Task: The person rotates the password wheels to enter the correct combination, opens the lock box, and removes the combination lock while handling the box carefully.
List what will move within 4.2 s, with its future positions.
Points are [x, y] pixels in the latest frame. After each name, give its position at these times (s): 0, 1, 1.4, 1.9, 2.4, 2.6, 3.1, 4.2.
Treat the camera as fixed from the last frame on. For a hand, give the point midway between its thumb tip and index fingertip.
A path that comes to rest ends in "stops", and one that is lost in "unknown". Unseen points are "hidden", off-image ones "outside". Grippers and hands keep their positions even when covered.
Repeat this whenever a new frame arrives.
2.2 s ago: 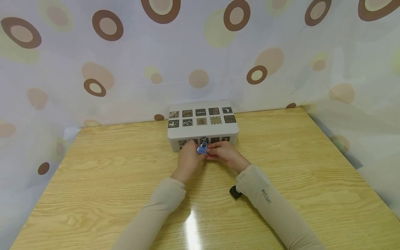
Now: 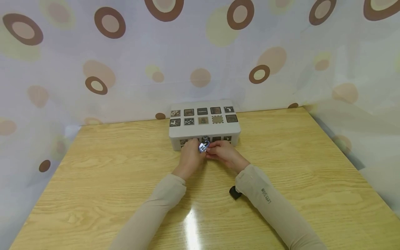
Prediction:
blue combination padlock: [203, 147] [209, 149] [218, 153] [234, 155] [251, 152] [255, 151] [260, 150] [261, 150]
left hand: [207, 150] [213, 150] [223, 152] [235, 152] [252, 151] [255, 150] [261, 151] [263, 151]
right hand: [211, 149] [217, 151] [226, 152] [240, 151] [256, 150] [261, 148] [266, 148] [267, 147]

